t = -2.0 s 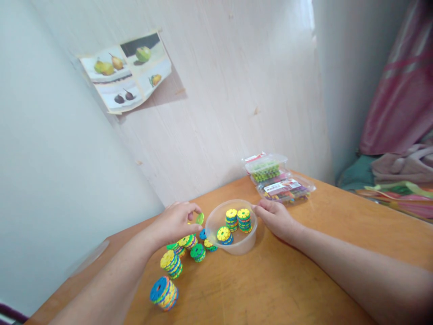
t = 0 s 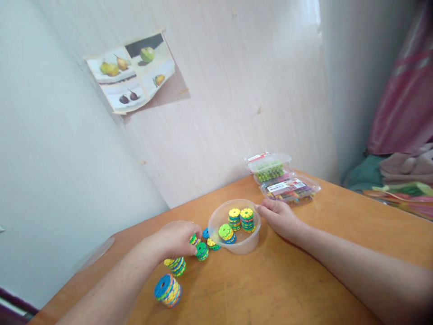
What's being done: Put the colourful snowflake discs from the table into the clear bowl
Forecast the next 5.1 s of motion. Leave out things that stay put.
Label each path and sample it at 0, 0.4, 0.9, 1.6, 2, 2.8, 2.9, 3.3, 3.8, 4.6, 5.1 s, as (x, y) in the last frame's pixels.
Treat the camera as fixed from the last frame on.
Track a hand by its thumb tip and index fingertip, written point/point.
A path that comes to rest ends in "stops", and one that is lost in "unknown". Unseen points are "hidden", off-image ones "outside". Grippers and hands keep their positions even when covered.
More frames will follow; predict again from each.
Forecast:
green snowflake disc: (202, 249) (202, 249) (198, 243) (223, 225) (227, 230) (227, 230) (227, 230) (227, 230) (227, 230) hidden hidden
blue snowflake disc: (206, 233) (206, 233) (206, 233) (206, 233) (206, 233) (206, 233) (206, 233) (207, 231) (218, 217) (227, 229) (226, 230)
left hand: (193, 251)/(201, 243) (197, 261)/(204, 250) (195, 252)/(201, 243) (222, 232)/(223, 219) (203, 227)/(205, 223) (207, 241)/(210, 233) (206, 240)/(209, 233) (205, 236)/(206, 234) (216, 222)/(218, 217) (229, 238)/(231, 228) (210, 217)/(213, 216)

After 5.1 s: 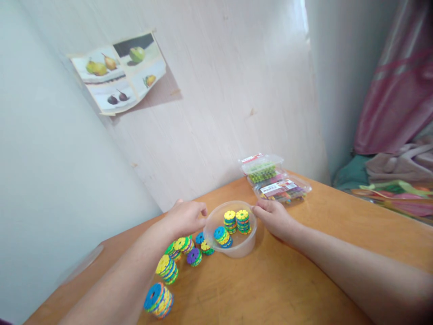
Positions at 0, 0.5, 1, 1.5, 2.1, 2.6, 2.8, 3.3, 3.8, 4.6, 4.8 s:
blue snowflake disc: (200, 237) (200, 237) (201, 236) (201, 237) (212, 223) (219, 233) (219, 233) (219, 233) (219, 233) hidden hidden
yellow snowflake disc: (206, 245) (206, 245) (206, 245) (206, 245) (206, 245) (206, 245) (206, 245) (205, 244) (208, 221) (220, 231) (220, 231)
left hand: (203, 221)/(206, 219) (196, 247)/(201, 234) (199, 242)/(198, 240) (198, 245)/(199, 239) (213, 231)/(212, 221) (196, 226)/(197, 226) (200, 245)/(202, 240) (205, 254)/(208, 247) (209, 231)/(207, 219) (203, 251)/(208, 244) (203, 255)/(208, 249)

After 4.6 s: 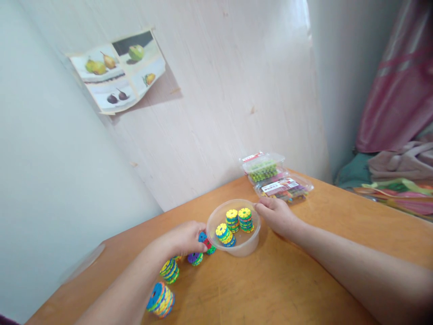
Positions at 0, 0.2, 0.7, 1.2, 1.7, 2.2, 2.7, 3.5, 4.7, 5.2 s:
red snowflake disc: (207, 243) (206, 243) (199, 233) (219, 225) (221, 229) (221, 229) (221, 229) hidden hidden hidden
green snowflake disc: hidden hidden (208, 246) (208, 246) (208, 246) (208, 244) (204, 218) (221, 228) stops
left hand: (204, 250)/(209, 243) (204, 254)/(209, 249) (199, 243)/(200, 233) (221, 232)/(218, 220) (200, 245)/(203, 240) (205, 255)/(210, 248) (206, 227)/(205, 217) (223, 232)/(228, 228) (203, 245)/(204, 237) (204, 245)/(204, 237)

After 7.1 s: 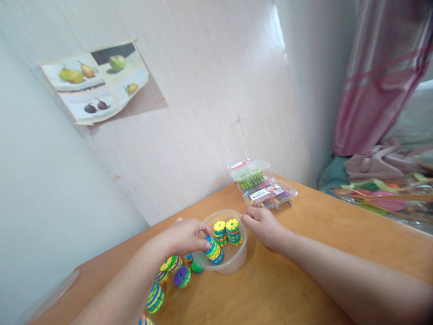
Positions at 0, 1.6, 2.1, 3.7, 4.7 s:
left hand: (210, 247)/(212, 239) (212, 256)/(227, 261) unknown
right hand: (244, 218)/(251, 227) (243, 219)/(251, 228) (244, 220)/(251, 228) (248, 214)/(259, 224) (239, 254)/(244, 247)

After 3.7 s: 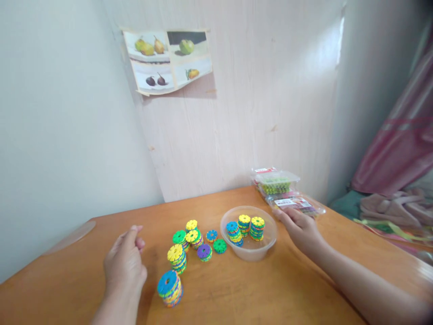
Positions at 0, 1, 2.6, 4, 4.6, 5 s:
blue snowflake disc: (212, 235) (212, 235) (208, 236) (248, 244) (247, 241) (245, 241)
left hand: (139, 227)/(140, 228) (145, 229)/(145, 230) (147, 229)/(149, 231) unknown
right hand: (278, 214)/(285, 226) (270, 245)/(271, 241) (215, 243)/(214, 232) (258, 241)/(254, 246) (256, 238)/(252, 242) (229, 222)/(226, 221)

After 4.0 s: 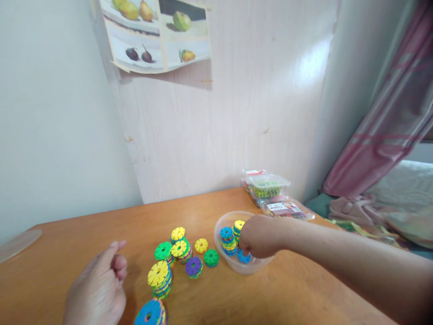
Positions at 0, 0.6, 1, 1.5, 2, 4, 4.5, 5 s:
green snowflake disc: (211, 257) (211, 257) (211, 257) (207, 261) (206, 261) (244, 257) (244, 253) (244, 253)
right hand: (255, 252)/(249, 257) (253, 248)/(247, 252) (225, 232)/(221, 230) (211, 265)/(208, 252) (213, 269)/(210, 255) (255, 257)/(246, 259) (247, 239)/(244, 238) (205, 244)/(201, 234)

